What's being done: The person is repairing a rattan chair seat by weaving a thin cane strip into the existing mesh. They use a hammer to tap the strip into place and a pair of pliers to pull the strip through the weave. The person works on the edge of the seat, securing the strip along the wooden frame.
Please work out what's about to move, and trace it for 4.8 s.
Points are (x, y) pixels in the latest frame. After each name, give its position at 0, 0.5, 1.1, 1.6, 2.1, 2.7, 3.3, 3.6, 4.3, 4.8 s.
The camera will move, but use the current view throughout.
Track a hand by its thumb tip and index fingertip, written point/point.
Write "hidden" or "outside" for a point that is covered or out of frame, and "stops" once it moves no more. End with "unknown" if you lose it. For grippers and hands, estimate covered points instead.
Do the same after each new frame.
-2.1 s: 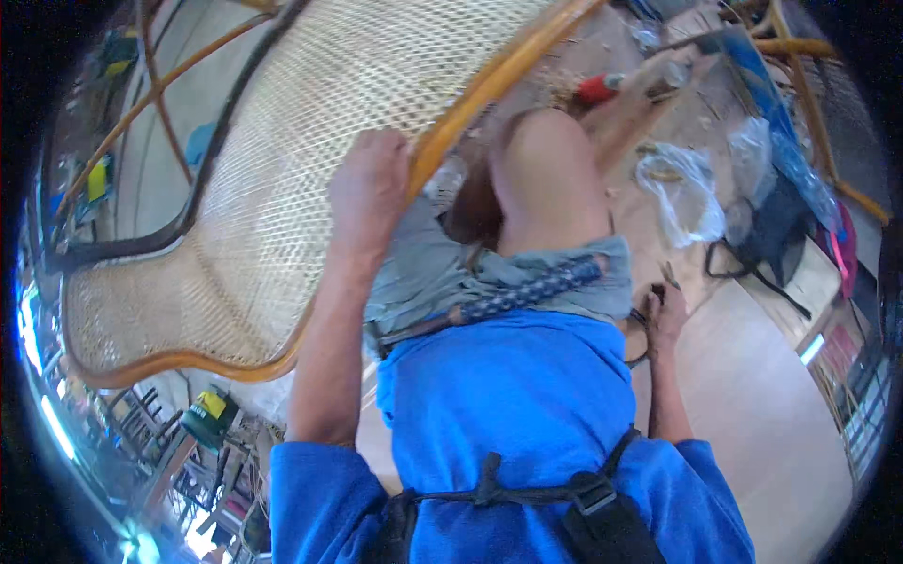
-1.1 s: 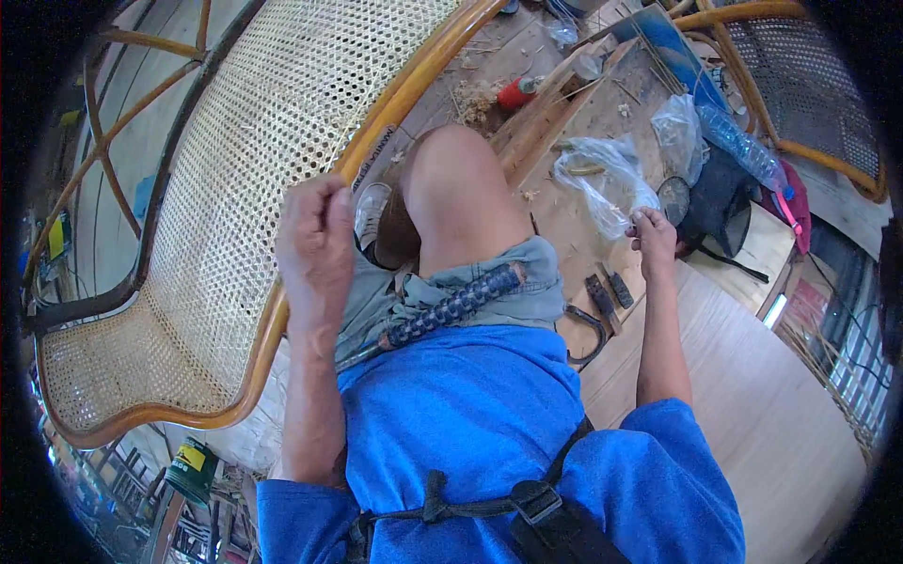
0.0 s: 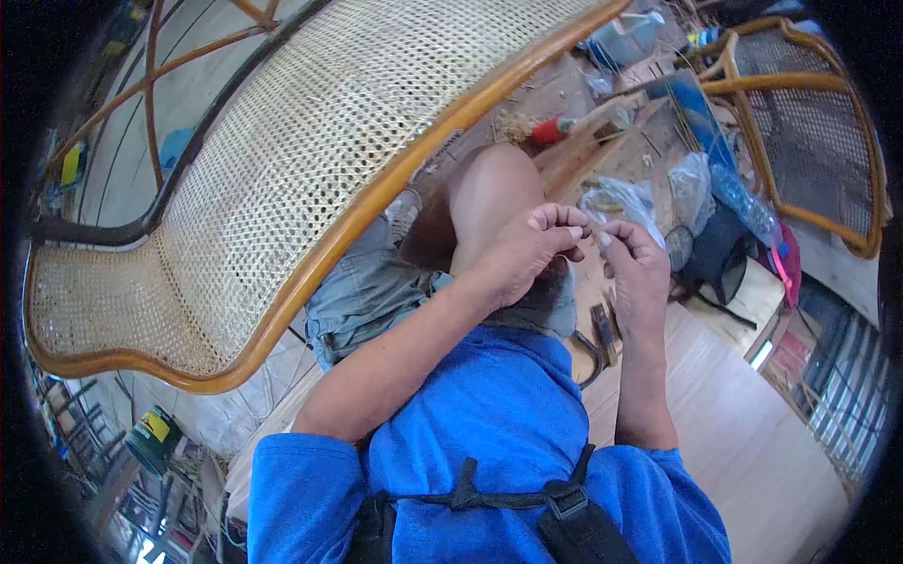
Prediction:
black loop-handled cutting pliers: (588, 355) (581, 343) (602, 327) (599, 304) (597, 304) (601, 278) stops
small rattan peg: (593, 228) (584, 237) (580, 234) (590, 246) (590, 256) (566, 227) (426, 116) (424, 122) (415, 127) hidden
long thin cane strip: hidden hidden hidden hidden hidden hidden (521, 41) (518, 53) (519, 47) (535, 62)
left hand: (583, 228)/(589, 225) (583, 235)/(583, 229) (581, 232)/(575, 231) (592, 246)/(583, 233) (594, 255)/(587, 241) (558, 236)/(555, 217) (455, 108)/(454, 103) (443, 111)/(452, 107) (447, 102)/(455, 101) (460, 105)/(467, 106)
right hand: (603, 238)/(598, 229) (589, 328)/(592, 318) (595, 341)/(596, 320) (590, 291)/(584, 277) (590, 292)/(580, 296) (576, 233)/(567, 219) (431, 137)/(425, 127) (429, 143)/(423, 134) (421, 148)/(417, 138) (412, 153)/(401, 140)

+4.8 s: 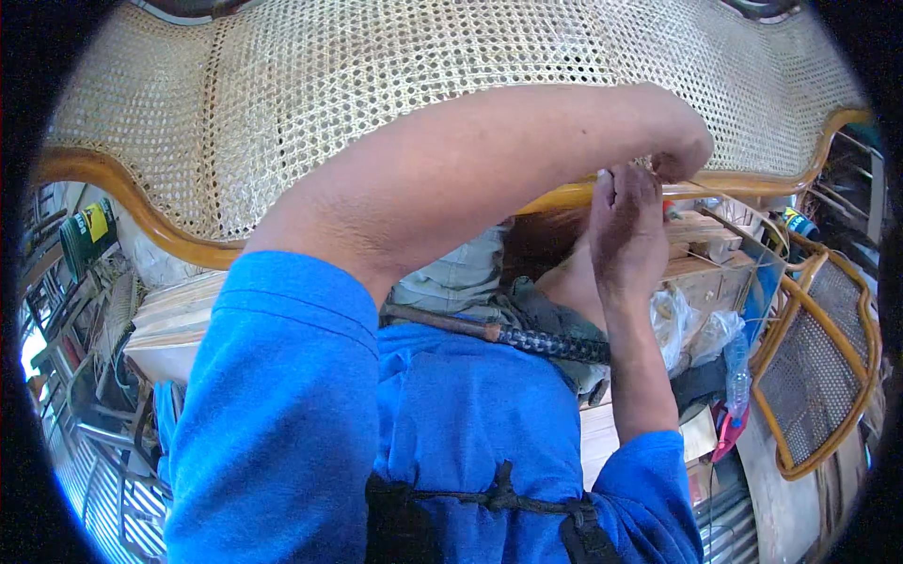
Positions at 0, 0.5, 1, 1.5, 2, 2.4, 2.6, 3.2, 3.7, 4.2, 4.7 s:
hammer with black wrapped handle: (498, 334) (498, 334) (498, 334) (498, 334) (498, 334) (551, 343) (647, 293) (648, 287) (627, 286) (496, 326) (496, 326)
small rattan peg: hidden hidden hidden hidden hidden hidden hidden hidden hidden (642, 201) (652, 246)
long thin cane strip: (734, 200) (722, 210) (724, 211) (734, 199) (741, 186) (735, 188) (735, 188) (732, 179) (735, 172) (757, 186) (757, 186)
left hand: (654, 164)/(652, 164) (657, 169)/(658, 172) (657, 168)/(655, 169) (657, 165)/(656, 167) (648, 160)/(646, 158) (654, 179)/(656, 171) (658, 184)/(658, 174) (663, 182)/(659, 173) (664, 177)/(657, 166) (602, 90)/(675, 173) (646, 169)/(681, 227)
right hand: (608, 179)/(610, 161) (621, 189)/(617, 166) (617, 183)/(611, 164) (619, 182)/(616, 171) (612, 188)/(606, 173) (558, 378)/(563, 340) (637, 334)/(645, 318) (631, 313)/(645, 301) (617, 304)/(627, 299) (619, 296)/(627, 283) (644, 252)/(653, 238)

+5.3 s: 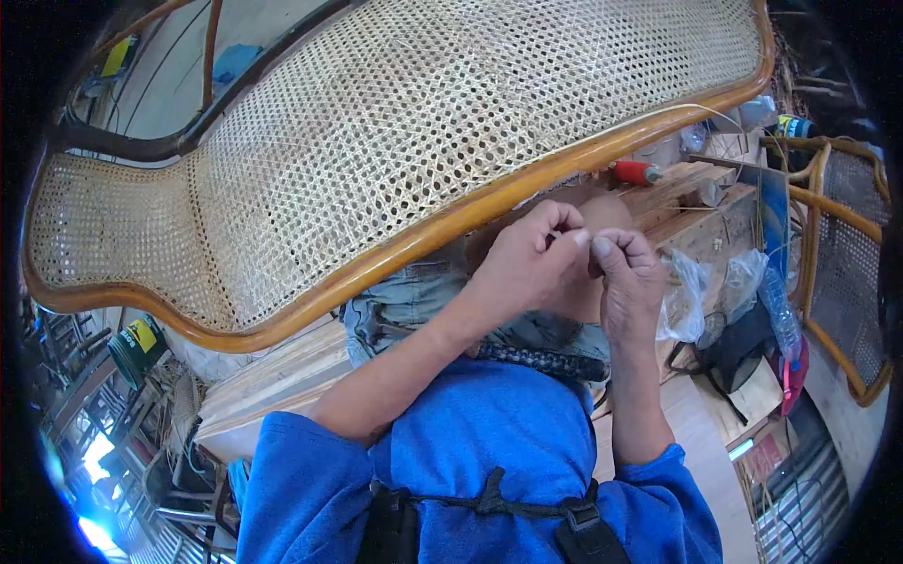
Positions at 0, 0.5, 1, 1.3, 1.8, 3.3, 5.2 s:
black loop-handled cutting pliers: (652, 362) (652, 362) (608, 356) (608, 355) (609, 369) (637, 365) hidden
small rattan peg: (590, 235) (565, 319) (581, 286) (619, 290) (644, 274) (645, 320) (567, 151)
left hand: (581, 235)/(582, 239) (555, 323)/(557, 309) (578, 297)/(579, 288) (620, 300)/(617, 291) (649, 284)/(641, 281) (641, 325)/(639, 319) (579, 143)/(575, 135)
right hand: (602, 242)/(597, 241) (578, 326)/(572, 314) (600, 369)/(607, 362) (593, 361)/(606, 351) (601, 371)/(601, 356) (640, 338)/(621, 334) (565, 172)/(564, 161)

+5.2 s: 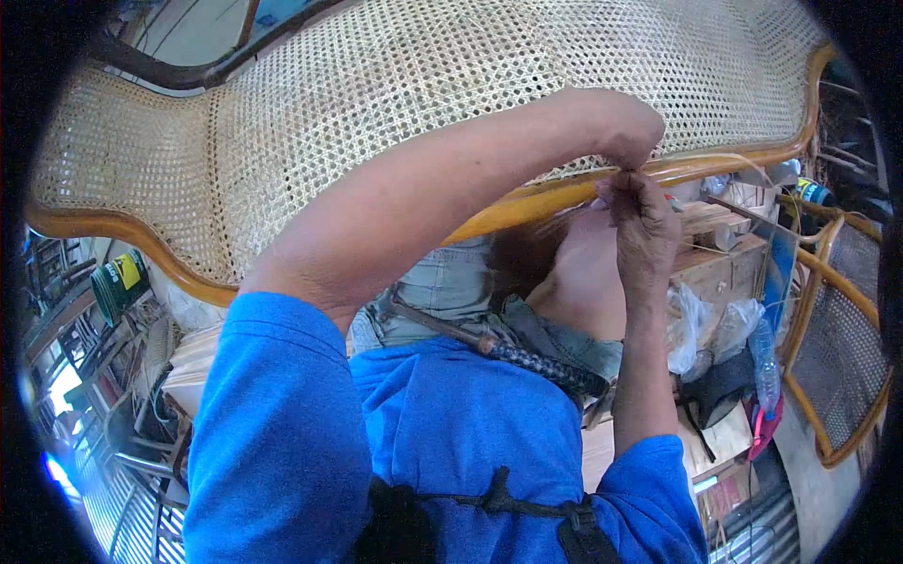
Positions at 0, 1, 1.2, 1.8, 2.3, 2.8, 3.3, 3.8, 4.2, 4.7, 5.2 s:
hammer with black wrapped handle: (491, 347) (491, 347) (491, 347) (491, 347) (491, 347) (491, 347) (491, 347) (490, 346) (599, 340) (626, 290) (623, 290)
small rattan peg: (615, 172) (591, 160) (586, 160) hidden hidden hidden hidden hidden hidden hidden hidden
long thin cane strip: (722, 155) (710, 157) (711, 156) (712, 197) (700, 213) (690, 233) (693, 206) (694, 178) (710, 186) (717, 168) (711, 149)
left hand: (625, 167)/(621, 157) (627, 141)/(630, 141) (629, 141)/(629, 141) (638, 170)/(644, 169) (649, 185)/(652, 183) (656, 194)/(666, 191) (658, 186)/(665, 181) (565, 136)/(554, 128) (635, 151)/(625, 137) (632, 175)/(638, 168) (633, 171)/(633, 165)
right hand: (609, 192)/(611, 181) (593, 175)/(594, 162) (588, 173)/(589, 158) (586, 183)/(590, 173) (604, 190)/(605, 173) (612, 201)/(611, 184) (604, 199)/(602, 169) (524, 319)/(532, 298) (586, 378)/(602, 354) (618, 311)/(630, 298) (612, 306)/(622, 294)

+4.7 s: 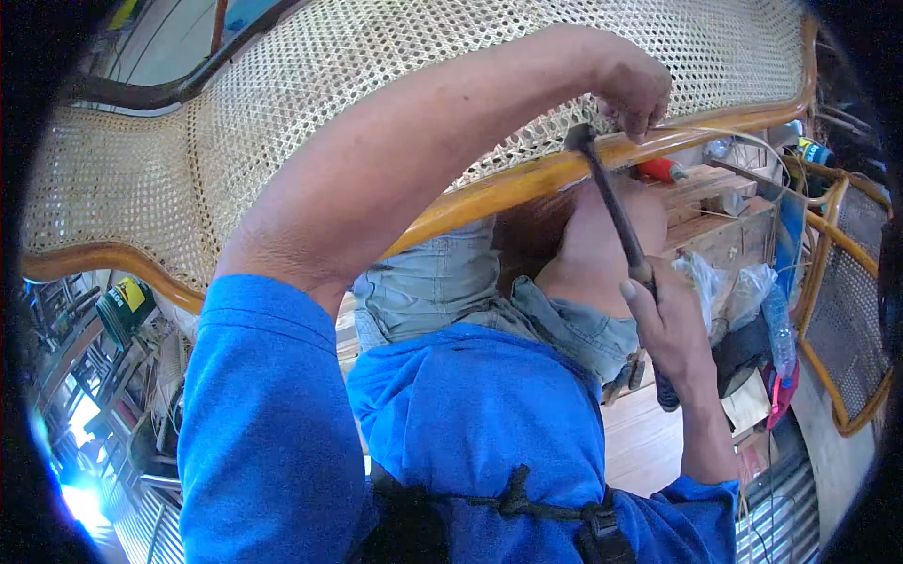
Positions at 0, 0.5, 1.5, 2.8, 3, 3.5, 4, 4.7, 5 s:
hammer with black wrapped handle: (636, 264) (632, 261) (494, 340) stops
flat-bladed knife with black wrapped grip: hidden hidden (643, 383) (630, 381) (665, 358) (595, 249) (553, 228) (541, 232) (525, 233)
long thin cane strip: (722, 131) (714, 111) hidden (717, 103) stops
left hand: (633, 142)/(638, 134) (634, 137)/(633, 132) (570, 125)/(567, 58) (510, 156)/(505, 136) (511, 147)/(507, 132) (511, 144)/(506, 130) (483, 153)/(479, 139) (441, 149)/(446, 136) (434, 147)/(438, 132)
right hand: (631, 288)/(642, 273) (624, 283)/(633, 269) (505, 352)/(510, 322) (616, 388)/(631, 385) (652, 361)/(663, 354) (576, 269)/(597, 213) (559, 258)/(564, 203) (545, 270)/(552, 215) (528, 270)/(533, 217)

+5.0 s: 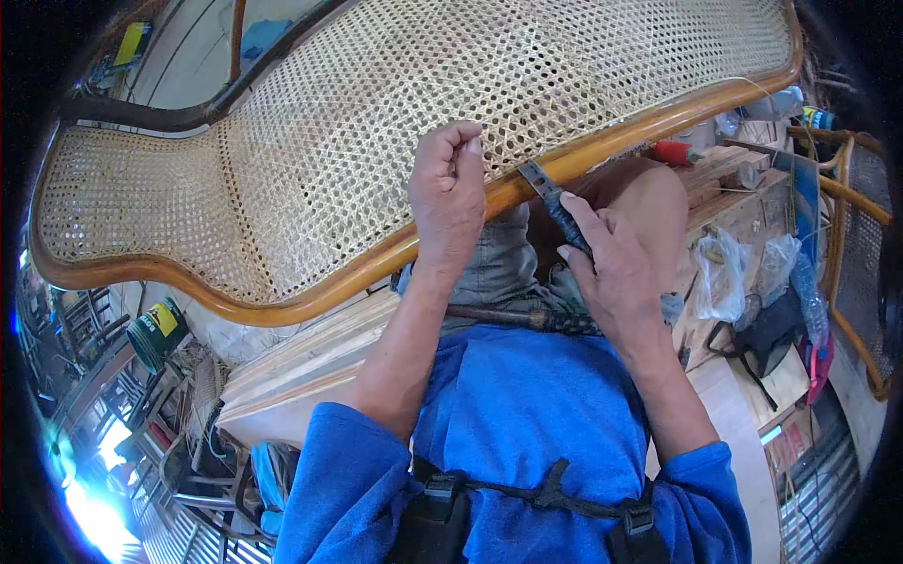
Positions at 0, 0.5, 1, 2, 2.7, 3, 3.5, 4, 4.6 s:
flat-bladed knife with black wrapped grip: (564, 217) (597, 228) (638, 220) (613, 214) (592, 207) (594, 203) (592, 205) (603, 195) (594, 186)
left hand: (472, 144)/(474, 131) (519, 184)/(508, 143) (561, 201)/(550, 143) (579, 229)/(578, 227) (567, 180)/(585, 213) (570, 172)/(577, 219) (541, 151)/(538, 134) (558, 154)/(549, 143) (556, 141)/(546, 135)
right hand: (571, 253)/(570, 201) (596, 256)/(613, 207) (631, 239)/(643, 208) (618, 252)/(626, 201) (600, 245)/(600, 191) (601, 239)/(608, 188) (615, 224)/(591, 202) (627, 207)/(605, 182) (606, 211)/(607, 175)

